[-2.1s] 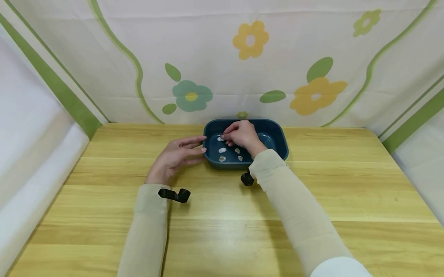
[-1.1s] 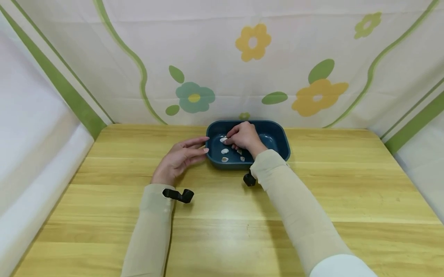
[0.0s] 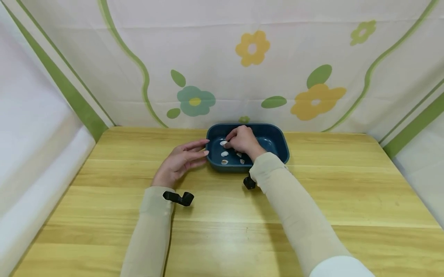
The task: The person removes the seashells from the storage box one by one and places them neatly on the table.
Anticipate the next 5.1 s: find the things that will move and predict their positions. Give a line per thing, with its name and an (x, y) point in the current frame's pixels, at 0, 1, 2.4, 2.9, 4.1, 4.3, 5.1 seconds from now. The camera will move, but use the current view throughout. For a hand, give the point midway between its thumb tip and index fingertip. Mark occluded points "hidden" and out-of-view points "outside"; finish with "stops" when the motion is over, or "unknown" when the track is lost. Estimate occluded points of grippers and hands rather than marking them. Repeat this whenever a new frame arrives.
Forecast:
small white seashell: (223, 143) (222, 141) (227, 135) (229, 149) (219, 183) (218, 185) (214, 186)
right hand: (224, 143) (222, 141) (229, 137) (230, 151) (220, 186) (218, 188) (213, 190)

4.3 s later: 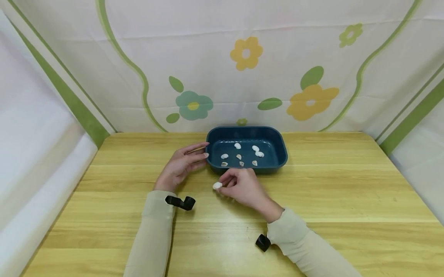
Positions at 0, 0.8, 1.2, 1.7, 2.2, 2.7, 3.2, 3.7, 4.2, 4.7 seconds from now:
right hand: (217, 189) (212, 190) (211, 191) (211, 191) (211, 191) (214, 188) (232, 171) (247, 161) (248, 154) (240, 142)

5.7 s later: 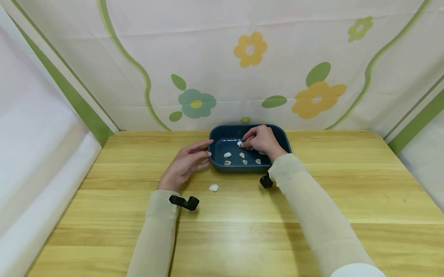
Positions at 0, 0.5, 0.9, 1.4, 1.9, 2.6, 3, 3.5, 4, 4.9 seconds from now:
small white seashell: (240, 144) (240, 143) (240, 143) (240, 144) (240, 144) (238, 140) (238, 138) (238, 135) (236, 127) (243, 145)
right hand: (242, 142) (241, 144) (240, 144) (240, 145) (240, 145) (240, 142) (239, 140) (239, 136) (236, 128) (245, 147)

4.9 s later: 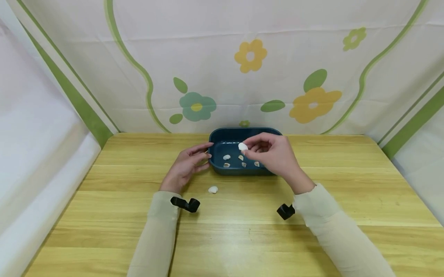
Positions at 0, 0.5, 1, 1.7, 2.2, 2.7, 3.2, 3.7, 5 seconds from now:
small white seashell: (243, 147) (244, 169) (243, 183) (245, 189) stops
right hand: (244, 149) (246, 173) (245, 187) (248, 192) (247, 192) (246, 193) (247, 192) (247, 192) (275, 165)

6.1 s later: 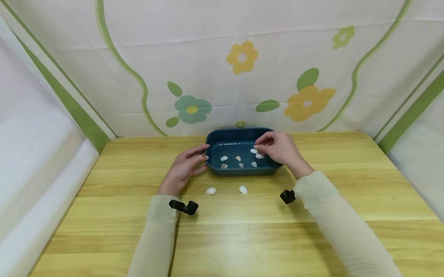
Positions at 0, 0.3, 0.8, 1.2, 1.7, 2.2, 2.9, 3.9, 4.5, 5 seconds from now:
small white seashell: (254, 151) (254, 151) (254, 151) (244, 152) stops
right hand: (257, 146) (252, 144) (252, 144) (246, 151) (244, 153) stops

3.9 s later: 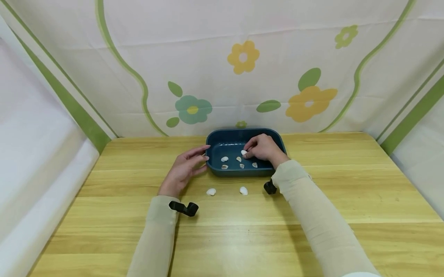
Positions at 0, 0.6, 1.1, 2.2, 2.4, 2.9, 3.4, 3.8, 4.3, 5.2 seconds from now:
small white seashell: (244, 152) (244, 152) (243, 152) (237, 149) (235, 149) (239, 152) (251, 164) (261, 171) (269, 184) (271, 188)
right hand: (244, 154) (244, 154) (243, 154) (237, 151) (236, 151) (240, 154) (253, 167) (263, 174) (271, 187) (273, 192)

